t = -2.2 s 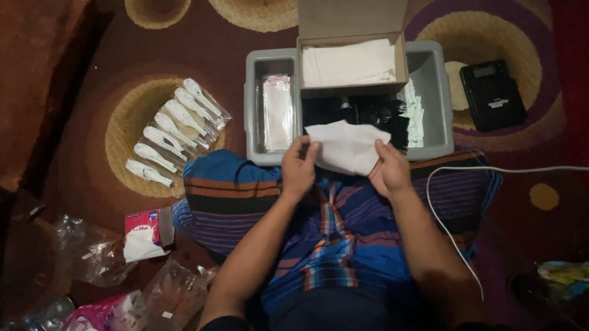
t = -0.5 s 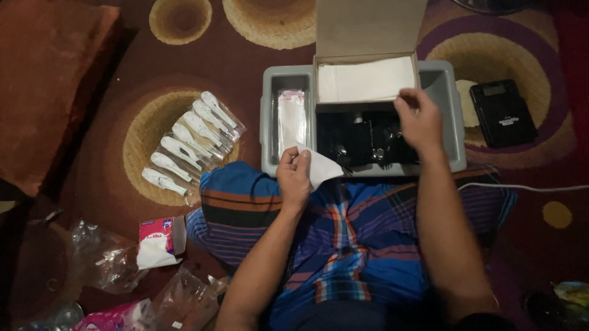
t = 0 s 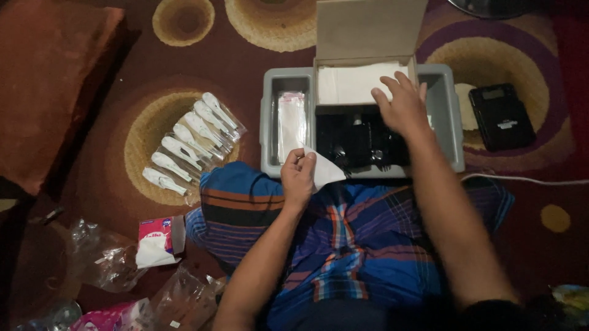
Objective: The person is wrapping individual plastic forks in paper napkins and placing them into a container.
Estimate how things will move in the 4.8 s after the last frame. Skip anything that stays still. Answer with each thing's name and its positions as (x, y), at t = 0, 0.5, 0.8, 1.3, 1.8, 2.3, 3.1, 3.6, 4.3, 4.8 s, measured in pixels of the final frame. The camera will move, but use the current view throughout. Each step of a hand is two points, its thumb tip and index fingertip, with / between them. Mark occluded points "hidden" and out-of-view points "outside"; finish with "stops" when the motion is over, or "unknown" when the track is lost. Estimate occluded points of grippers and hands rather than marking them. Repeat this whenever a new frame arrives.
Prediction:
white paper napkin: (325, 171) (340, 172) (340, 171) (347, 177) (454, 161) (465, 143) (368, 168) (376, 163) (376, 174) (384, 168)
black plastic fork: hidden hidden hidden hidden hidden hidden (347, 169) (366, 180) (379, 183) (384, 176)
left hand: (309, 156)/(310, 153) (327, 162)/(328, 157) (326, 163)/(328, 156) (335, 164)/(337, 160) (356, 171)/(356, 164) (386, 166)/(384, 164) (346, 172)/(349, 172) (365, 187)/(351, 166) (368, 191)/(368, 181) (366, 189)/(367, 180)
right hand: (375, 90)/(383, 80) (357, 186)/(361, 176) (365, 186)/(369, 175) (374, 185)/(354, 168) (471, 158)/(483, 144) (446, 157)/(472, 137) (353, 184)/(375, 156) (361, 177)/(378, 153) (375, 177)/(391, 148) (383, 167)/(405, 143)

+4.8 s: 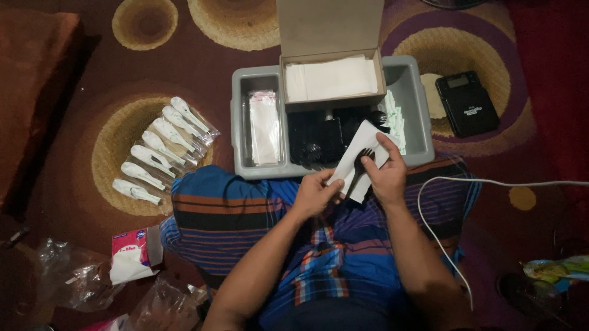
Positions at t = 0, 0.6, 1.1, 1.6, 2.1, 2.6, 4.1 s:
white paper napkin: (359, 161) (378, 147) (354, 166) (354, 163) (354, 164) (353, 163) (352, 154)
black plastic fork: (360, 168) (378, 163) (349, 185) (352, 181) (351, 177) stops
left hand: (343, 182)/(344, 173) (343, 181)/(339, 167) (354, 202)/(341, 155) (351, 194)/(345, 178) (353, 197)/(347, 176) (349, 197)/(343, 183) (344, 190)/(340, 187)
right hand: (358, 160)/(378, 135) (376, 156)/(402, 132) (346, 184)/(358, 159) (351, 176)/(362, 150) (349, 171)/(363, 146) (348, 169)/(363, 140) (359, 160)/(365, 134)

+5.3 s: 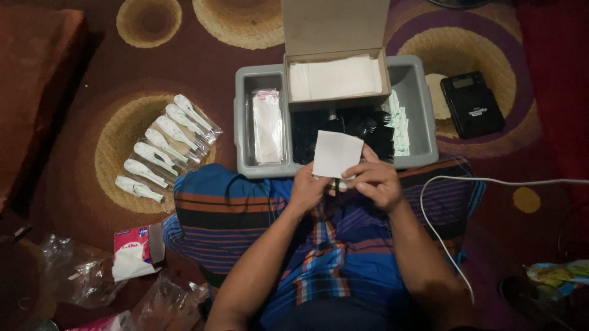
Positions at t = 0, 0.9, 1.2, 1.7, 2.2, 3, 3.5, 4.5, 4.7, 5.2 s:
white paper napkin: (337, 157) (338, 159) (347, 164) (356, 173) (346, 162) (344, 160) (348, 160) (341, 159) (348, 163) (352, 159)
black plastic fork: (337, 187) (338, 188) hidden hidden hidden hidden hidden (351, 163) (353, 169) (350, 161)
left hand: (332, 171)/(329, 168) (346, 176)/(344, 179) (351, 184)/(346, 190) (347, 184)/(347, 188) (336, 175)/(341, 171) (335, 173)/(339, 174) (335, 173)/(339, 175) (338, 175)/(336, 182) (343, 181)/(342, 187) (339, 172)/(338, 181)
right hand: (354, 188)/(347, 188) (356, 177)/(370, 132) (354, 176)/(364, 141) (389, 143)/(380, 139) (346, 193)/(365, 141) (344, 191)/(352, 157) (368, 162)/(370, 158) (384, 157)/(347, 171) (371, 149)/(350, 151) (361, 157)/(359, 142)

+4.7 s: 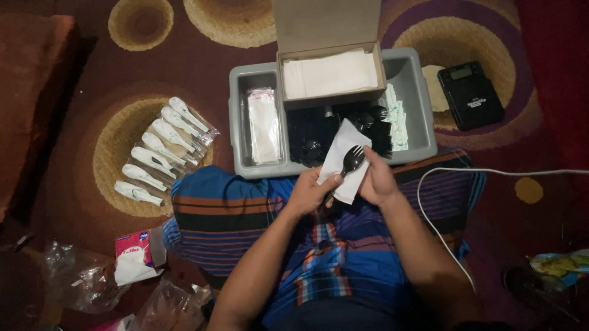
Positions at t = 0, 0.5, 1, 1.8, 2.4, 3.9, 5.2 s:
white paper napkin: (344, 160) (348, 156) (358, 149) (353, 155) (352, 161) (352, 166) (340, 167)
black plastic fork: (349, 165) (346, 157) (356, 155) (349, 167) (349, 171) (347, 170) (333, 198)
left hand: (340, 178)/(338, 184) (335, 169)/(334, 178) (334, 172)/(329, 177) (346, 190)/(333, 156) (348, 194)/(339, 189) (345, 192)/(339, 188) (345, 185)/(338, 181)
right hand: (367, 145)/(346, 147) (357, 153)/(354, 138) (356, 151)/(367, 134) (344, 169)/(350, 153) (347, 163)/(352, 150) (353, 157)/(356, 145) (343, 167)/(352, 165)

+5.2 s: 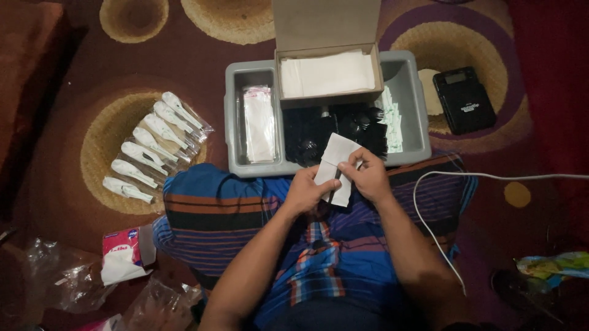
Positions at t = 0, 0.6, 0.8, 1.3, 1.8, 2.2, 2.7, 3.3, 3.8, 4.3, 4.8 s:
white paper napkin: (337, 167) (339, 165) (339, 164) (333, 166) (338, 164) (337, 165) (331, 172) (333, 173) (329, 175) stops
black plastic fork: (329, 199) hidden hidden hidden hidden hidden hidden (332, 187) (332, 187) (336, 190) (337, 190)
left hand: (342, 185)/(335, 181) (341, 184)/(332, 172) (341, 184)/(329, 167) (323, 164)/(318, 153) (331, 169)/(332, 162) (328, 170)/(330, 165) (327, 170)/(325, 163) (327, 170)/(324, 160) (329, 170)/(327, 163) (329, 171)/(324, 161) (337, 176)/(329, 165)
right hand: (340, 167)/(349, 166) (338, 169)/(348, 165) (340, 168)/(348, 166) (331, 178)/(337, 173) (330, 180)/(336, 175) (328, 183)/(335, 178) (329, 185)/(334, 183) (350, 160)/(340, 157) (334, 173)/(336, 165) (333, 174)/(342, 170) (335, 172)/(342, 166)

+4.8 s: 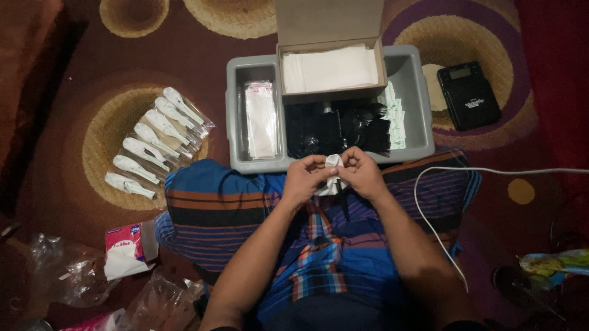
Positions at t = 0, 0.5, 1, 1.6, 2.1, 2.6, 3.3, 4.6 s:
white paper napkin: (332, 175) (329, 172) (311, 155) (310, 156) (306, 157) (305, 158) (305, 158) (339, 131)
black plastic fork: (338, 187) (325, 176) (312, 165) (309, 164) (307, 164) (307, 163) (306, 164) (338, 142)
left hand: (337, 172)/(329, 161) (329, 165)/(325, 160) (298, 139)/(296, 138) (294, 138)/(290, 135) (295, 138)/(289, 133) (299, 141)/(294, 136) (298, 141)/(295, 137) (325, 160)/(323, 152)
right hand: (335, 168)/(342, 162) (332, 175)/(337, 164) (332, 173)/(332, 166) (333, 167)/(332, 170) (323, 177)/(327, 182) (314, 185)/(322, 189) (313, 188)/(318, 181) (333, 165)/(338, 163)

